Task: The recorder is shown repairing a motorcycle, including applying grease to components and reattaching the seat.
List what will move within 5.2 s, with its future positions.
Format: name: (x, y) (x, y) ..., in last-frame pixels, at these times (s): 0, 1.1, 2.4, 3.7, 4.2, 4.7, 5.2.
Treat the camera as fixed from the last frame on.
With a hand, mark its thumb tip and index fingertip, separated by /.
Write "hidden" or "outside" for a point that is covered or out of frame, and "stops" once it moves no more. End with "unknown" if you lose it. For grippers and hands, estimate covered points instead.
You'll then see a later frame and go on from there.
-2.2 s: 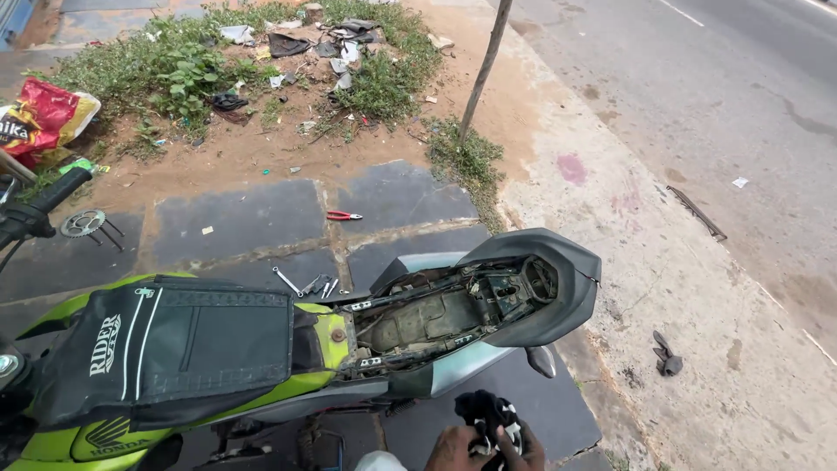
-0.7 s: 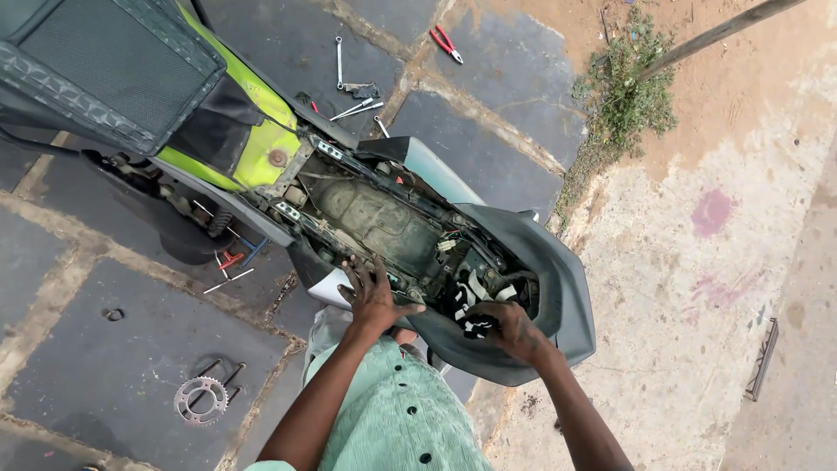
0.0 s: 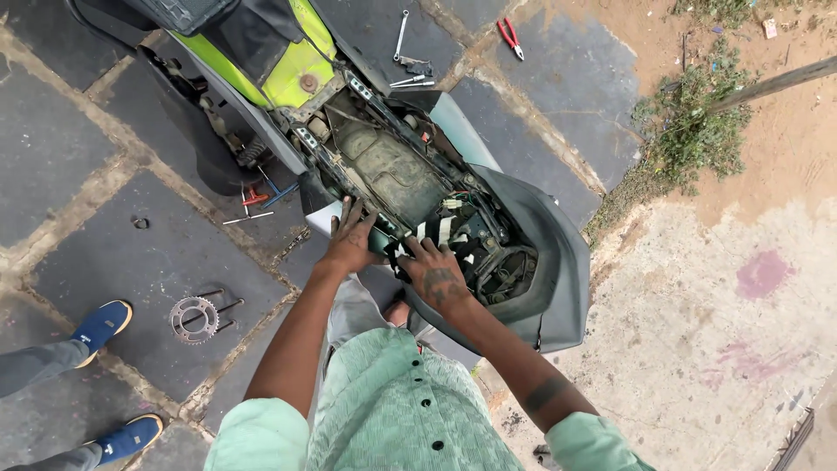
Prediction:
black and white striped cloth: (429, 243) (426, 188) (349, 134) (327, 79) (355, 129) (388, 140) (411, 157)
left hand: (385, 266)/(375, 208) (413, 266)/(345, 209) (422, 269)/(355, 205) (427, 274)/(365, 208) (423, 268)/(361, 203) (418, 260)/(354, 197) (419, 259)/(354, 197)
right hand: (416, 274)/(406, 265) (432, 225)/(429, 209) (354, 99)/(341, 79) (315, 65)/(322, 52) (361, 108)/(341, 90) (402, 158)/(376, 151) (414, 149)/(415, 142)

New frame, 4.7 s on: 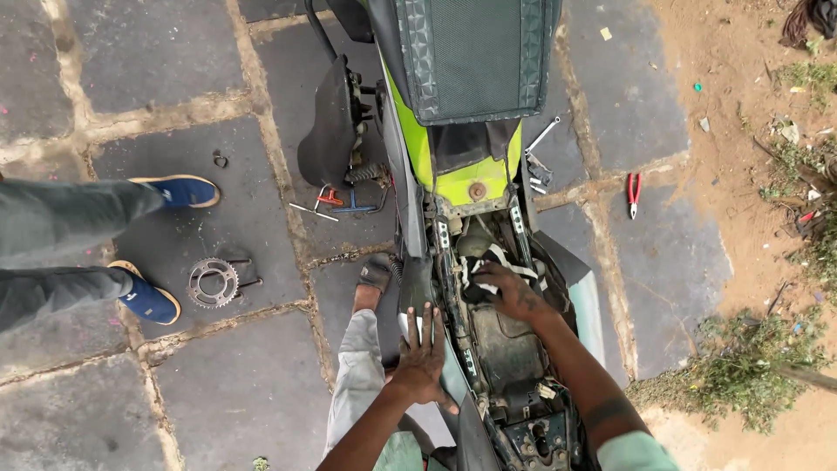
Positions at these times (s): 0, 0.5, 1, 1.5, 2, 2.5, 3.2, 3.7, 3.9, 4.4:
black and white striped cloth: (492, 272) (496, 291) (483, 250) (481, 265) (510, 299) (515, 294) (483, 300) (527, 289) (513, 292) (543, 177)
left hand: (456, 413)/(435, 310) (458, 414)/(436, 311) (459, 416)/(436, 311) (460, 405)/(435, 302) (456, 402)/(436, 299) (451, 402)/(434, 298) (443, 397)/(428, 293) (448, 399)/(430, 292) (447, 399)/(432, 293) (457, 388)/(438, 285)
right hand: (492, 293)/(475, 275) (504, 288)/(508, 281) (496, 270)/(496, 252) (490, 330)/(477, 311) (521, 341)/(510, 336) (504, 356)/(510, 339) (503, 349)/(503, 330) (529, 327)/(534, 317) (529, 334)/(534, 327) (546, 181)/(566, 155)

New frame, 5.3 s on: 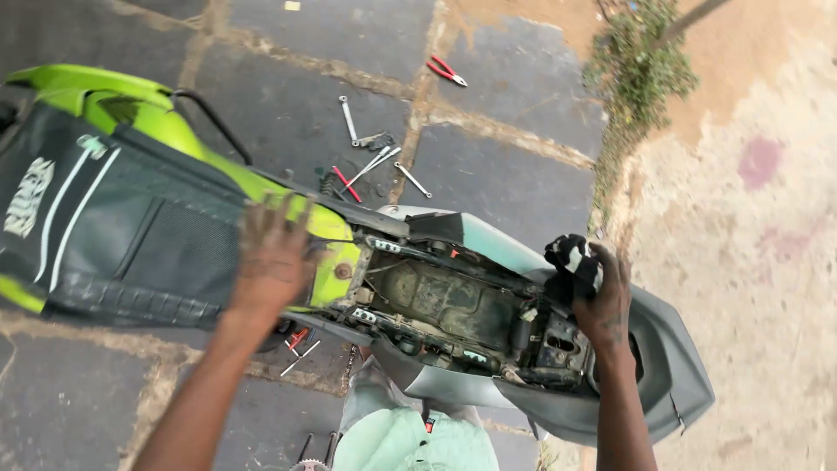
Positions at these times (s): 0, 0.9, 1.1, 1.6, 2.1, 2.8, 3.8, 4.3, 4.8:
black and white striped cloth: (573, 267) (434, 187) (378, 199) (393, 217) (446, 241) (626, 304) (447, 350) (387, 279) (453, 265)
left hand: (336, 255)/(318, 202) (277, 188)/(256, 159) (281, 187)/(260, 157) (275, 185)/(253, 156) (275, 179)/(251, 151) (247, 174)/(221, 155) (312, 147)/(279, 126) (305, 151)/(281, 121) (295, 169)/(260, 147)
right hand: (579, 279)/(588, 250) (446, 208)/(445, 182) (385, 215)/(375, 193) (379, 232)/(375, 213) (418, 254)/(421, 254) (598, 324)/(603, 309) (429, 360)/(442, 341) (395, 305)/(389, 287) (438, 293)/(441, 272)

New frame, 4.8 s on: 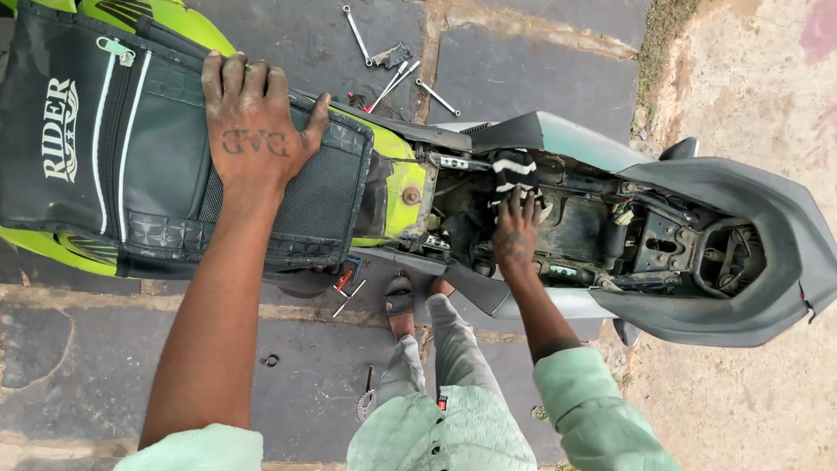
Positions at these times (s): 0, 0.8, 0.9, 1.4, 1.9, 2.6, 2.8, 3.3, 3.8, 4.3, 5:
black and white striped cloth: (510, 186) (516, 194) (500, 203) (482, 200) (517, 206) (483, 193) (499, 196) (483, 207) (503, 212) (477, 196) (503, 214)
left hand: (321, 102)/(270, 84) (309, 106)/(263, 88) (307, 107)/(261, 89) (307, 99)/(261, 87) (313, 96)/(258, 91) (299, 92)/(254, 79) (310, 93)/(262, 87) (309, 101)/(267, 88) (481, 235)/(507, 205) (465, 216)/(466, 189) (483, 223)/(490, 217)
right hand: (499, 222)/(498, 197) (530, 213)/(528, 206) (504, 220)/(502, 216) (507, 226)/(507, 213) (527, 227)/(531, 224) (514, 204)/(505, 179) (515, 226)/(482, 201) (488, 233)/(473, 224) (544, 237)/(544, 206) (491, 216)/(470, 197) (514, 236)/(503, 222)

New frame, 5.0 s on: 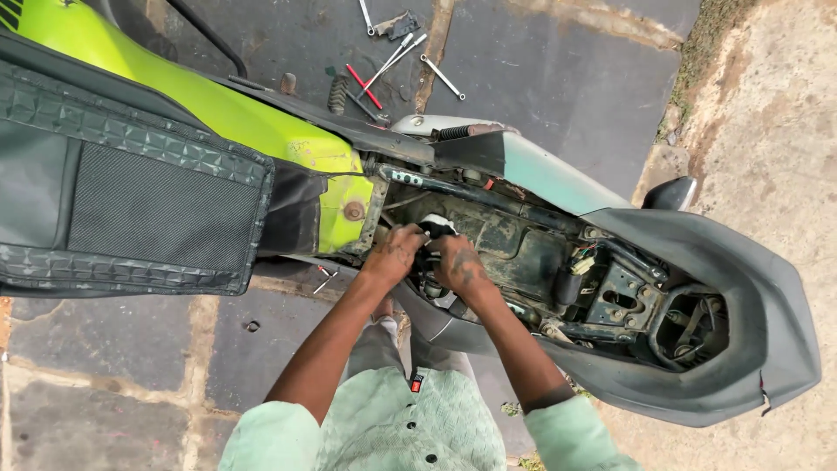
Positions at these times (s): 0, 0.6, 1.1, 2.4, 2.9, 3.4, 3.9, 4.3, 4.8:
black and white striped cloth: (433, 239) (444, 267) (400, 230) (463, 258) (502, 266) (471, 257) (477, 247) (442, 322) outside
left hand: (412, 245)/(422, 239) (432, 282)/(439, 267) (415, 260)/(411, 255) (466, 289)/(453, 267) (480, 288)/(487, 267) (462, 280)/(453, 261) (475, 270)/(468, 254) (433, 346)/(416, 314) outside/(319, 470)
right hand: (438, 265)/(430, 248) (462, 290)/(453, 273) (427, 260)/(418, 239) (518, 305)/(522, 279) (512, 303)/(512, 276) (491, 290)/(497, 270) (498, 283)/(500, 261) (460, 337)/(456, 305) outside/(328, 461)

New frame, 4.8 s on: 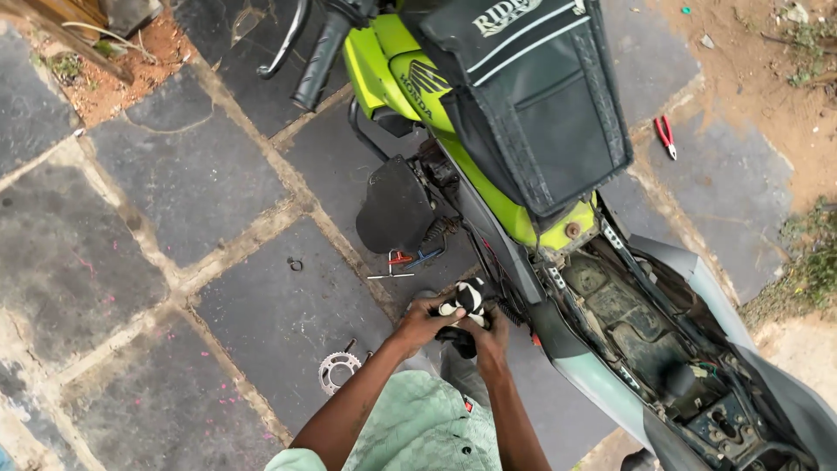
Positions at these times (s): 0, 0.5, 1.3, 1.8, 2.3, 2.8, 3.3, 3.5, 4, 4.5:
black and white striped cloth: (463, 311) (498, 372) (526, 386) (611, 373) outside outside outside outside (835, 305) (680, 272)
black motorcycle seat: (394, 209) (394, 209) (337, 231) (402, 244) outside (796, 219) (725, 185) (728, 160) (686, 178) (655, 166)
left hand: (467, 317)/(464, 308) (434, 191)/(400, 200) (324, 227)/(316, 235) (468, 330)/(410, 302) unknown
right hand: (467, 321)/(472, 307) (506, 375)/(509, 362) (529, 391)/(535, 373) (617, 389)/(631, 357) outside outside outside outside (782, 350)/(818, 329) (671, 303)/(709, 277)

